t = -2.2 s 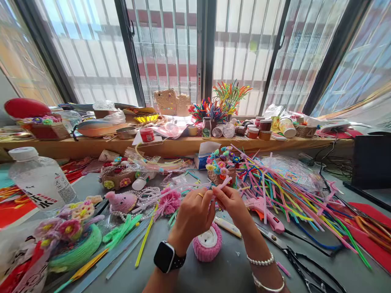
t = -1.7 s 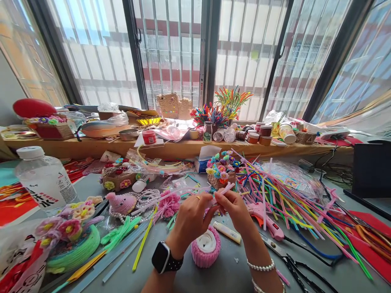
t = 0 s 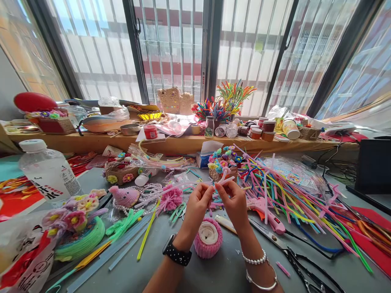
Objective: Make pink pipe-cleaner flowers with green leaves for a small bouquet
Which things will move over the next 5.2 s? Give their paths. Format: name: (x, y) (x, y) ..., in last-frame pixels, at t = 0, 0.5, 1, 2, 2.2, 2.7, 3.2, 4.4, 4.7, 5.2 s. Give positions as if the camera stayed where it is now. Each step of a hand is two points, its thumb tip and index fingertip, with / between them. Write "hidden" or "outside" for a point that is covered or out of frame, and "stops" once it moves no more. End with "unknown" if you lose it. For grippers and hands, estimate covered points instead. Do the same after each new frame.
light pink pipe-cleaner petal bundle: (219, 184) (217, 182) (219, 190) (215, 185) (216, 183) (215, 186) (207, 191) (193, 193) (201, 193) (206, 198)
left hand: (214, 187)/(212, 194) (213, 186)/(212, 192) (216, 198)/(211, 206) (215, 191)/(215, 197) (215, 191)/(215, 198) (214, 190)/(213, 200) (208, 184)/(210, 186) (195, 181)/(191, 182) (206, 185)/(202, 185) (215, 190)/(211, 192)
right hand: (217, 186)/(219, 192) (220, 184)/(219, 189) (217, 190)/(217, 196) (215, 187)/(213, 190) (215, 187)/(212, 185) (216, 185)/(215, 185) (216, 186)/(215, 187) (198, 198)/(200, 205) (203, 206)/(203, 212) (209, 199)/(209, 204)

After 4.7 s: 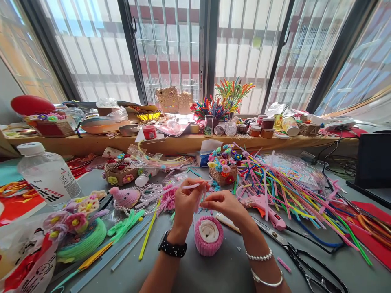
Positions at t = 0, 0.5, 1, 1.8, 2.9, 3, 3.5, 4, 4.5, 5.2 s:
light pink pipe-cleaner petal bundle: (200, 192) (206, 197) (207, 196) (209, 196) (217, 191) (216, 192) (213, 198) (213, 193) (217, 187) (217, 186)
left hand: (206, 184)/(202, 184) (214, 189)/(211, 191) (211, 188)/(211, 187) (208, 186)/(204, 186) (213, 190)/(217, 197) (213, 190)/(218, 195) (216, 195)/(219, 207) (215, 199)/(215, 211) (215, 194)/(216, 197) (211, 188)/(212, 188)
right hand: (203, 205)/(203, 210) (209, 198)/(209, 202) (208, 197)/(208, 199) (212, 188)/(209, 195) (224, 180)/(223, 185) (224, 179)/(222, 185) (216, 185)/(214, 190) (214, 186)/(213, 190) (227, 178)/(224, 182) (229, 177)/(227, 181)

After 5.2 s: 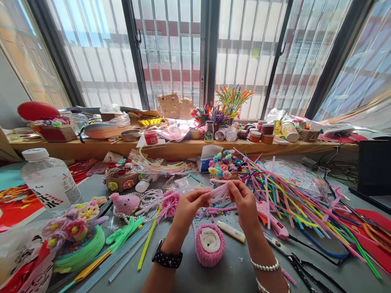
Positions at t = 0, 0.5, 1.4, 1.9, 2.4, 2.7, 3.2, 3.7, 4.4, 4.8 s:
light pink pipe-cleaner petal bundle: (219, 192) (217, 192) (212, 201) (212, 203) (214, 201) (214, 198) (216, 196) stops
left hand: (213, 195)/(213, 194) (206, 191)/(206, 193) (212, 199)/(216, 197) (215, 202)/(218, 210) (219, 206)/(220, 219) (219, 205)/(219, 219) (216, 203)/(213, 206) (212, 201)/(216, 188) (212, 198)/(216, 197) (214, 197)/(213, 197)
right hand: (230, 183)/(228, 188) (230, 184)/(227, 188) (218, 193)/(216, 197) (215, 198)/(212, 201) (216, 192)/(214, 199) (213, 197)/(211, 201) (217, 191)/(219, 199) (219, 189)/(217, 194) stops

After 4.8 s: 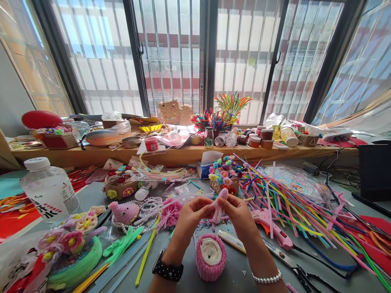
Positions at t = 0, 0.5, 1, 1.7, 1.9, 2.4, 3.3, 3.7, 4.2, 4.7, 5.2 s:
light pink pipe-cleaner petal bundle: (219, 203) (217, 202) (219, 201) (217, 199) (219, 198) (218, 202) (219, 201) (220, 198) (216, 199) (216, 198) (211, 207)
right hand: (219, 200)/(217, 201) (221, 198)/(220, 198) (221, 197)/(217, 197) (224, 199)/(219, 204) (218, 202)/(215, 206) (218, 201)/(218, 208) (221, 199)/(219, 204) (221, 198)/(219, 197) (218, 198)/(217, 201) (217, 200)/(214, 200) (215, 208)/(216, 218)

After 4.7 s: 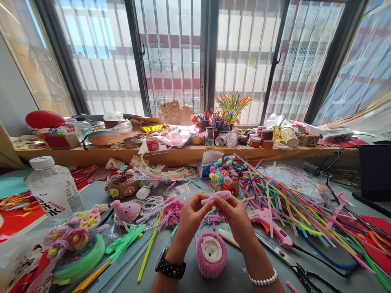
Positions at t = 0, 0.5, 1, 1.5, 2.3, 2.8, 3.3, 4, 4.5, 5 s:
light pink pipe-cleaner petal bundle: (217, 197) (212, 205) (211, 196) (210, 197) (214, 202) (212, 204) (208, 205) (210, 202) stops
left hand: (215, 202)/(213, 202) (216, 209)/(213, 210) (212, 199)/(213, 204) (212, 203)/(212, 208) (210, 208)/(216, 207) (211, 205)/(212, 210) (210, 201)/(207, 205) (210, 203)/(211, 199) (211, 205)/(212, 194) (210, 201)/(207, 196)
right hand: (218, 199)/(214, 199) (215, 207)/(216, 216) (217, 198)/(213, 204) (216, 197)/(212, 203) (214, 201)/(213, 210) (213, 206)/(213, 215) (209, 211)/(209, 213) (212, 207)/(210, 212) (216, 205)/(211, 209) (214, 204)/(210, 210)

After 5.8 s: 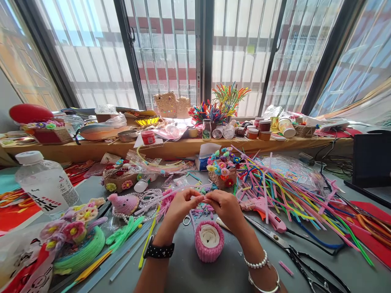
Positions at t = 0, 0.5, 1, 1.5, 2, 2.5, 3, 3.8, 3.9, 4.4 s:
light pink pipe-cleaner petal bundle: (203, 199) (206, 195) (210, 191) (211, 194) (209, 194) (213, 194) (216, 194) (214, 194) (215, 194) (209, 193)
left hand: (205, 197)/(201, 199) (207, 195)/(205, 198) (207, 194)/(207, 198) (209, 195)/(203, 204) (206, 197)/(209, 200) (216, 196)/(216, 206) (217, 194)/(215, 211) (216, 196)/(214, 202) (218, 199)/(214, 205) (207, 190)/(210, 194)
right hand: (204, 199)/(203, 203) (208, 198)/(207, 199) (217, 188)/(215, 192) (218, 188)/(216, 196) (212, 192)/(211, 197) (215, 191)/(214, 198) (219, 189)/(217, 201) (218, 188)/(222, 201) (219, 188)/(221, 202) (214, 191)/(212, 193)

